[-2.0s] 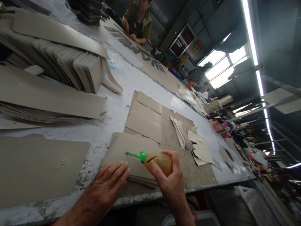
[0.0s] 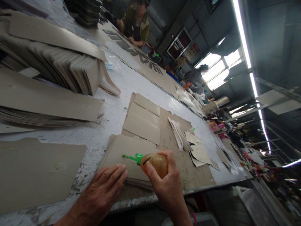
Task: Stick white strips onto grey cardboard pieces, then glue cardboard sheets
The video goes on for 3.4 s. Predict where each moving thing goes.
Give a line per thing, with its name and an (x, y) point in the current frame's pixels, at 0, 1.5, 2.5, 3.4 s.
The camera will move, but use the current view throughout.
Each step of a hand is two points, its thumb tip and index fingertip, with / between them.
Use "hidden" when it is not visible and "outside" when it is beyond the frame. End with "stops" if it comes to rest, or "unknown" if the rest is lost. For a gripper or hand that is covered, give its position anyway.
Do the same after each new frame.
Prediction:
glue bottle with green nozzle: (153, 164) (185, 187) (183, 183) (151, 168)
left hand: (121, 182)/(130, 174) (113, 183)/(128, 176) (116, 185)/(129, 176) (113, 184)/(127, 175)
right hand: (149, 163)/(156, 157) (185, 183)/(189, 181) (181, 181)/(186, 177) (148, 168)/(155, 159)

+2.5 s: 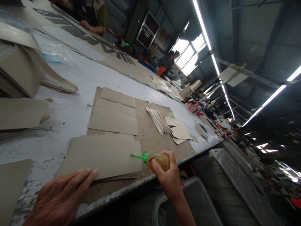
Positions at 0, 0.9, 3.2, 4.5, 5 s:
glue bottle with green nozzle: (158, 162) (118, 158) (153, 148) (172, 172) (195, 191)
right hand: (155, 160)/(161, 155) (113, 159)/(123, 149) (150, 147)/(155, 144) (179, 164)/(172, 165) (204, 183)/(192, 181)

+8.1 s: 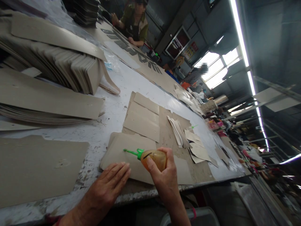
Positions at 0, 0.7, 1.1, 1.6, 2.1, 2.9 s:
glue bottle with green nozzle: (153, 159) (185, 187) (183, 179) (180, 170) (185, 181) (186, 181)
left hand: (123, 182)/(132, 172) (119, 185)/(131, 172) (119, 185)/(131, 172) (119, 182)/(132, 173) (119, 182)/(132, 175) (115, 189)/(128, 180)
right hand: (149, 158)/(156, 152) (188, 182)/(189, 178) (183, 175)/(185, 173) (179, 168)/(183, 165) (185, 176)/(187, 173) (187, 176)/(189, 174)

